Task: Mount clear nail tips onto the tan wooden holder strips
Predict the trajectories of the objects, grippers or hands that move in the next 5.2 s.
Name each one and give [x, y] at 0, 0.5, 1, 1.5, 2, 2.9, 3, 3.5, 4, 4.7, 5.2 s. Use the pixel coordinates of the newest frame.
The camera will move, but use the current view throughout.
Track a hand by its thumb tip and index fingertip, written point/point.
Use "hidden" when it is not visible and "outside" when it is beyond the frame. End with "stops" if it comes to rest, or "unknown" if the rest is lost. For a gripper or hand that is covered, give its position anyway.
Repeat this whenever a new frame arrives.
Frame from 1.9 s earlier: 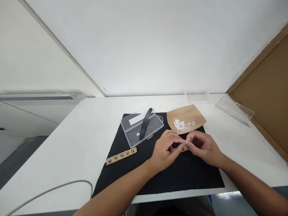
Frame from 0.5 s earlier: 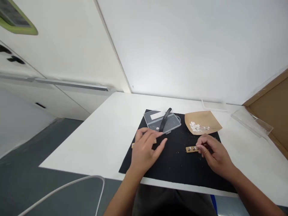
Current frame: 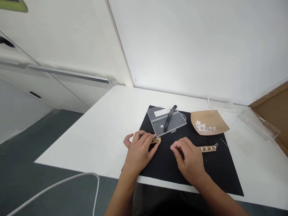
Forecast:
tan wooden holder strip: [148, 142] [153, 149] [152, 149] hidden hidden hidden hidden [152, 150] [153, 150] [153, 149] [154, 148]
small whitish nail tip: [171, 147] [167, 146] stops
left hand: [156, 141]/[157, 137] [162, 146]/[162, 146] [162, 145]/[164, 136] [162, 144]/[163, 139] [162, 144]/[163, 142] [162, 144]/[162, 142] [161, 144]/[161, 143] [160, 144]/[161, 147] [164, 145]/[162, 147] [164, 147]/[165, 147] [164, 146]/[166, 145]
right hand: [175, 147]/[172, 150] [170, 145]/[168, 147] [167, 146]/[166, 148] [166, 145]/[165, 147] [167, 144]/[166, 146] [166, 145]/[164, 147] [165, 146]/[164, 147] [167, 147]/[164, 148] [174, 147]/[172, 148] [175, 148]/[174, 149] [187, 149]/[184, 144]

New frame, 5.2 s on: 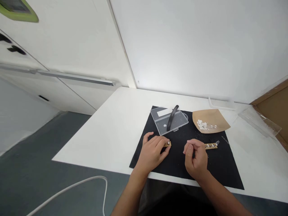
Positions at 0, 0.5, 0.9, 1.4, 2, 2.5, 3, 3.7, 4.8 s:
small whitish nail tip: hidden [196, 146] [196, 146] [196, 146] [196, 146] [197, 145] [195, 145] [198, 139] [206, 140]
left hand: [168, 144]/[170, 143] [167, 144]/[167, 138] [180, 148]/[180, 143] [209, 156]/[206, 141] [200, 147]/[197, 146] [202, 147]/[198, 145] [198, 147]/[196, 146] [200, 139]/[199, 140] [212, 143]/[209, 138]
right hand: [189, 146]/[187, 142] [207, 154]/[212, 151] [258, 130]/[260, 125] [226, 131]/[223, 127] [223, 132]/[220, 130] [222, 133]/[219, 131] [223, 133]/[220, 132] [224, 130]/[222, 128] [208, 145]/[207, 145]

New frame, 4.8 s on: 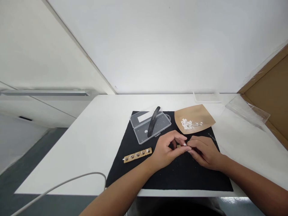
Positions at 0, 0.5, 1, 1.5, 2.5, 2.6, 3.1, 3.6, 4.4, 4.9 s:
small whitish nail tip: [185, 145] [188, 145] [188, 146] [187, 143] [185, 138] [185, 139] [182, 143] [183, 144] [185, 147] [187, 146]
left hand: [191, 149]/[187, 143] [189, 148]/[188, 145] [188, 147]/[188, 148] [186, 143]/[187, 143] [183, 140]/[186, 139] [184, 140]/[185, 140] [184, 146]/[179, 148] [187, 148]/[180, 149] [187, 149]/[185, 149] [187, 150]/[187, 148]
right hand: [188, 150]/[187, 150] [191, 146]/[190, 147] [191, 146]/[190, 146] [189, 147]/[189, 147] [189, 142]/[188, 143] [189, 143]/[188, 144] [187, 146]/[187, 147] [188, 147]/[185, 148] [189, 147]/[188, 149] [190, 147]/[188, 148]

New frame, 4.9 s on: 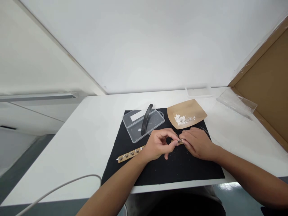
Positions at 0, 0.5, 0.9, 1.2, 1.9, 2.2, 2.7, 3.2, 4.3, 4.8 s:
left hand: [179, 144]/[179, 142] [180, 143]/[178, 142] [181, 142]/[177, 142] [180, 142]/[177, 142] [180, 141]/[177, 142] [180, 142]/[176, 142] [181, 145]/[178, 144] [179, 140]/[180, 138] [177, 140]/[178, 139] [176, 139]/[176, 141]
right hand: [182, 141]/[181, 143] [183, 139]/[182, 141] [183, 140]/[182, 142] [182, 140]/[182, 142] [183, 138]/[182, 140] [183, 138]/[181, 139] [184, 142]/[182, 144] [184, 137]/[187, 149] [182, 140]/[182, 143] [179, 142]/[181, 145]

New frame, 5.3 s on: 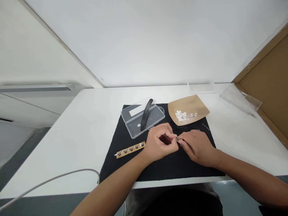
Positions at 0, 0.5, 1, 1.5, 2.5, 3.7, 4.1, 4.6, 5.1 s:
left hand: [176, 139]/[172, 142] [178, 138]/[173, 143] [180, 137]/[179, 137] [177, 135]/[179, 137] [179, 139]/[173, 143] [180, 138]/[177, 141] [180, 139]/[181, 135] stops
right hand: [179, 142]/[181, 145] [180, 140]/[182, 147] [182, 138]/[182, 143] [180, 138]/[184, 142] [181, 142]/[182, 147] [182, 139]/[184, 143] [184, 137]/[184, 139] [183, 138]/[182, 141] [183, 139]/[182, 142]

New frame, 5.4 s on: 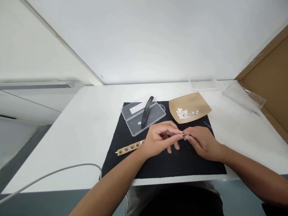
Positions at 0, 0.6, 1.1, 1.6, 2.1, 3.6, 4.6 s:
small whitish nail tip: [183, 134] [183, 135] [183, 136] [184, 137] [184, 137] [184, 142] [184, 134]
left hand: [183, 137]/[183, 136] [181, 138]/[183, 136] [183, 140]/[183, 136] [185, 143]/[182, 138] [183, 143]/[184, 139] [183, 144]/[183, 143] [182, 138]/[185, 133]
right hand: [185, 137]/[183, 141] [186, 136]/[184, 142] [185, 139]/[184, 140] [186, 134]/[186, 136] [185, 137]/[184, 138] [186, 142]/[182, 149] [187, 136]/[189, 144]

